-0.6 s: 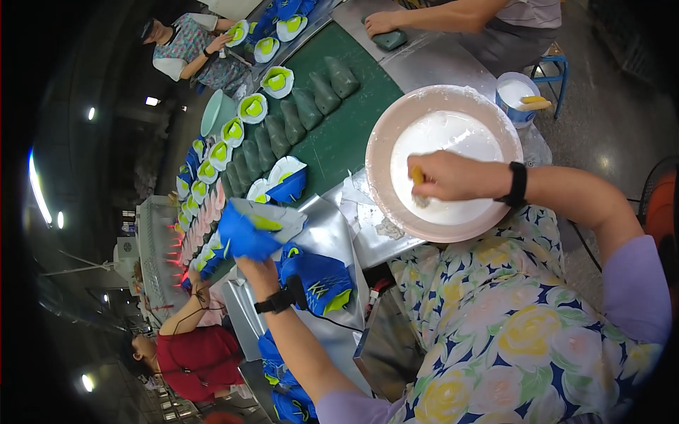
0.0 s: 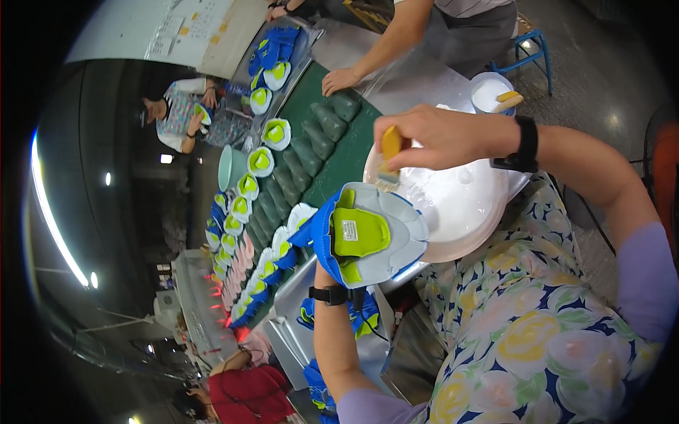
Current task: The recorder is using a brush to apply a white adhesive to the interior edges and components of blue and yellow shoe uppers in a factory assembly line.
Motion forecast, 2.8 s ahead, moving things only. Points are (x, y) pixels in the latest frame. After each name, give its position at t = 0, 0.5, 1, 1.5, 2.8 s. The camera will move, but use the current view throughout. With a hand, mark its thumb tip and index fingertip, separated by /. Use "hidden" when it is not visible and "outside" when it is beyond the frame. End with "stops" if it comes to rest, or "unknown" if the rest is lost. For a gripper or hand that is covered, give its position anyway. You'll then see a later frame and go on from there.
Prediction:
blue and yellow shoe upper: (366, 234) (349, 210) (333, 213) (368, 248) (388, 248)
yellow-handled glue brush: (390, 157) (414, 148) (411, 179) (421, 173) (420, 197)
left hand: (313, 226)/(305, 204) (322, 226)/(305, 199) (321, 223)/(311, 205) (348, 226)/(369, 213) (343, 240)/(355, 217)
right hand: (395, 168)/(398, 152) (408, 148)/(419, 139) (407, 171)/(414, 175) (429, 185)/(428, 165) (423, 215)/(416, 196)

